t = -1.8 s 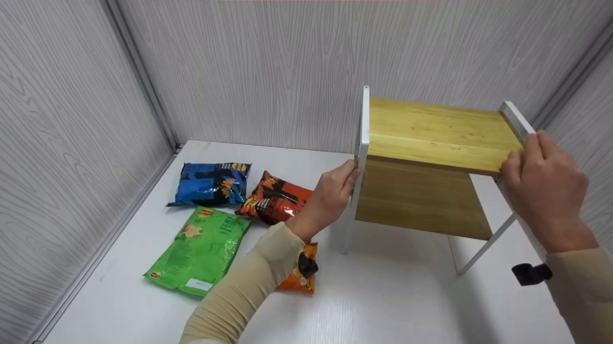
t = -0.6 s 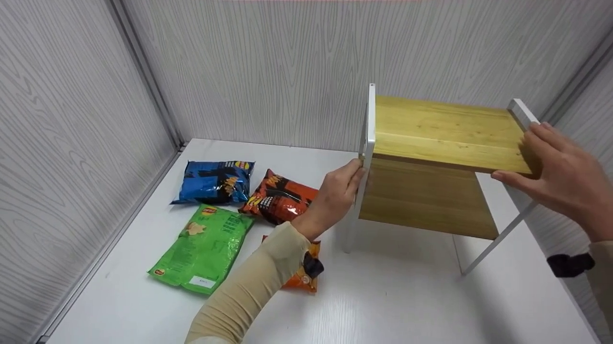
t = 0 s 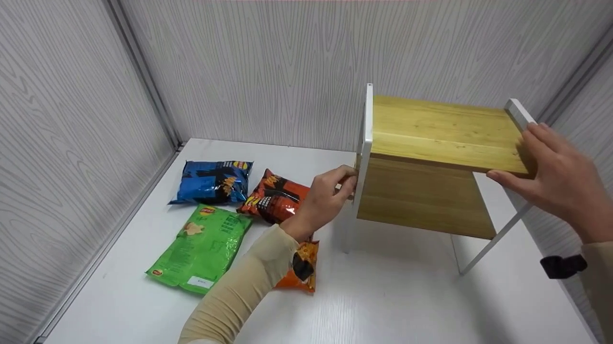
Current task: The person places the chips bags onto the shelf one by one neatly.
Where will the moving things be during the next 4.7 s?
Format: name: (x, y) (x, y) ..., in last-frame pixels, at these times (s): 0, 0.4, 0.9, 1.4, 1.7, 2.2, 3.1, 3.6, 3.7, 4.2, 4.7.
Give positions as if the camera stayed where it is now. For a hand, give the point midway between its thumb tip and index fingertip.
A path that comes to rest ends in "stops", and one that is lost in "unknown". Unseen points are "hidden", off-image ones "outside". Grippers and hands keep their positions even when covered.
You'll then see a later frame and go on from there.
red and black chips bag: (278, 200) (278, 200) (278, 200) (286, 203) (286, 202) (285, 202) (289, 199) (290, 199) (290, 198) (295, 195) (303, 189)
left hand: (355, 175) (321, 174) (308, 186) (310, 194) (311, 201) (307, 201) (307, 203) (308, 204) (307, 202) (306, 192) (302, 178)
right hand: (501, 163) (496, 150) (503, 150) (500, 150) (500, 151) (500, 151) (499, 150) (499, 151) (500, 151) (503, 154) (503, 156)

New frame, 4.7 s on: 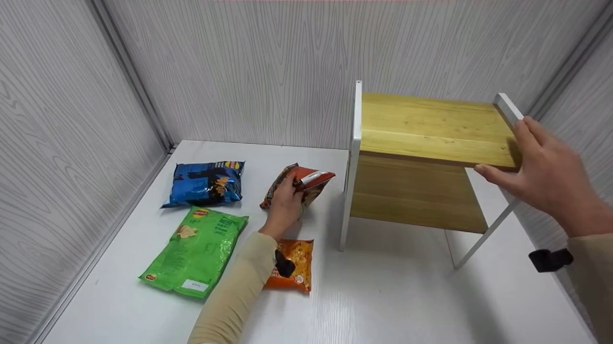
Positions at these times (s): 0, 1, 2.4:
red and black chips bag: (296, 188) (289, 176) (289, 209)
left hand: (295, 176) (273, 169) (278, 200)

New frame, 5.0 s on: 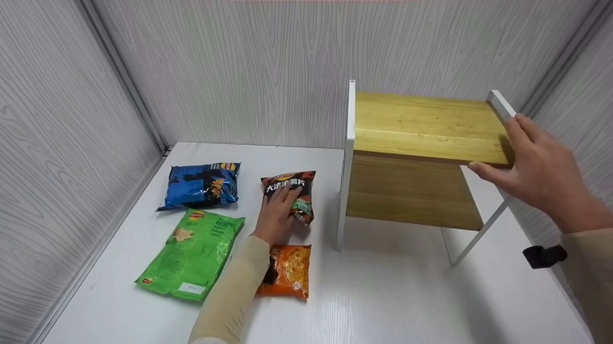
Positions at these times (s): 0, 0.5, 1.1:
red and black chips bag: (288, 197) (293, 189) (292, 173)
left hand: (293, 196) (286, 187) (280, 170)

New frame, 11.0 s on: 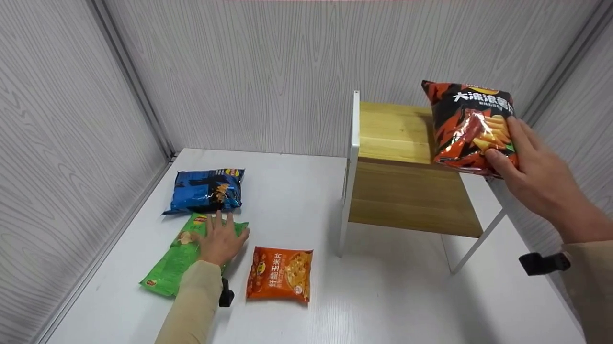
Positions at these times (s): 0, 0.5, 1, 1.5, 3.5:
green Lay's chips bag: (193, 256) (196, 257) (197, 255) (205, 245) (278, 219)
left hand: (235, 217) (231, 227) (228, 224) (229, 212) (250, 195)

